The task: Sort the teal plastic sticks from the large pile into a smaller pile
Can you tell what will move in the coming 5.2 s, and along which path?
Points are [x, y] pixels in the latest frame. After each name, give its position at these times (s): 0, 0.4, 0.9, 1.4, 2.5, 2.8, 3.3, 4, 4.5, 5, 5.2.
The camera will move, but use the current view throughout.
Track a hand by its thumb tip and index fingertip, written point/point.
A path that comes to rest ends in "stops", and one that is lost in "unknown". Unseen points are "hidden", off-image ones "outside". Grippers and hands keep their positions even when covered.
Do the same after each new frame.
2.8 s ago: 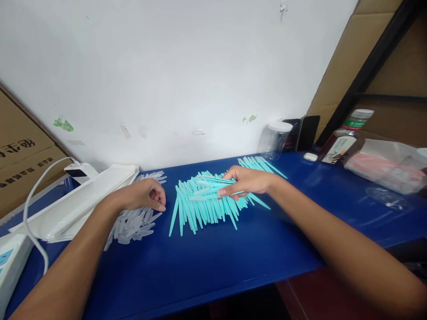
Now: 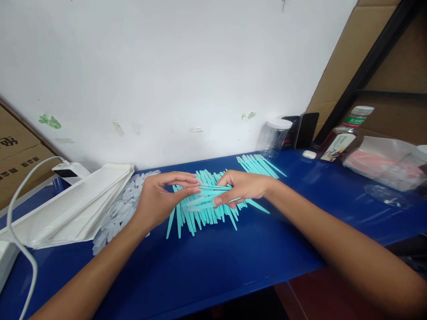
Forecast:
bunch of teal plastic sticks: [210, 195] [213, 186] [223, 156] [224, 151] [232, 151] [225, 148] [218, 157] [221, 158] stops
single teal plastic stick: hidden hidden [255, 192] [251, 193] hidden hidden hidden [200, 173] [206, 169] stops
clear plastic cap: hidden hidden hidden [176, 189] [246, 235] [219, 200] [202, 183] [183, 170] stops
left hand: [200, 187]/[196, 183] [180, 171]/[178, 170] [154, 226]/[153, 217] [180, 195]/[175, 197] [252, 232]/[250, 233] [223, 200]/[222, 202] [205, 184]/[203, 185] [182, 167]/[180, 168] stops
right hand: [216, 207]/[221, 209] [218, 196]/[229, 200] [220, 160]/[226, 169] [222, 153]/[222, 161] [226, 142]/[229, 154] [219, 148]/[223, 160] [209, 168]/[211, 178] [211, 171]/[224, 177] [214, 168]/[216, 176] stops

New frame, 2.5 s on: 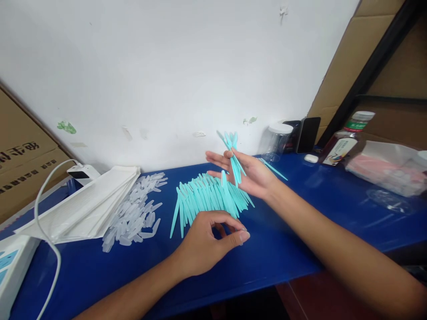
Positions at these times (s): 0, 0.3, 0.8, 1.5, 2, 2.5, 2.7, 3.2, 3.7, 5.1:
bunch of teal plastic sticks: [233, 156] [226, 153] [220, 162] [223, 162] [225, 159] [225, 161] [225, 162] [225, 161] [221, 166] [230, 161]
single teal plastic stick: hidden hidden hidden [203, 176] [208, 172] [211, 172] [211, 173] [210, 172] [212, 178] hidden
clear plastic cap: [246, 236] [220, 202] [204, 186] [187, 173] [187, 171] [188, 170] [188, 171] [187, 169] [193, 178] hidden
left hand: [251, 233]/[249, 235] [224, 203]/[223, 204] [207, 186]/[206, 187] [186, 170]/[184, 171] [186, 170]/[182, 170] [186, 171]/[182, 170] [185, 170]/[182, 169] [183, 169]/[179, 168] [195, 179]/[193, 177] [186, 175]/[185, 175]
right hand: [227, 148]/[230, 158] [221, 153]/[225, 164] [211, 171]/[213, 181] [213, 175]/[225, 180] [216, 172]/[218, 179] [218, 172]/[218, 179] [218, 173]/[218, 179] [219, 172]/[219, 178] [216, 178]/[218, 185] [224, 165]/[227, 172]

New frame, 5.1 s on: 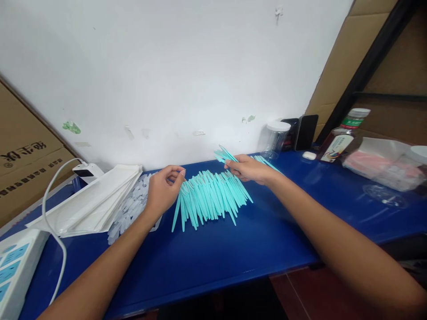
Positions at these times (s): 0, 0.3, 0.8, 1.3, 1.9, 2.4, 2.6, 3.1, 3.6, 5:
bunch of teal plastic sticks: [228, 158] [253, 148] [252, 160] [254, 159] [252, 161] stops
left hand: [186, 172]/[185, 172] [186, 176]/[186, 175] [187, 178]/[188, 177] [186, 178]/[188, 177] stops
right hand: [223, 162]/[226, 169] [250, 153]/[252, 160] [250, 163]/[257, 167] [251, 163]/[258, 162] [248, 163]/[257, 162] [250, 162]/[257, 161] [250, 163]/[256, 161] [250, 164]/[255, 166] [248, 167]/[256, 170] [249, 166]/[254, 167]

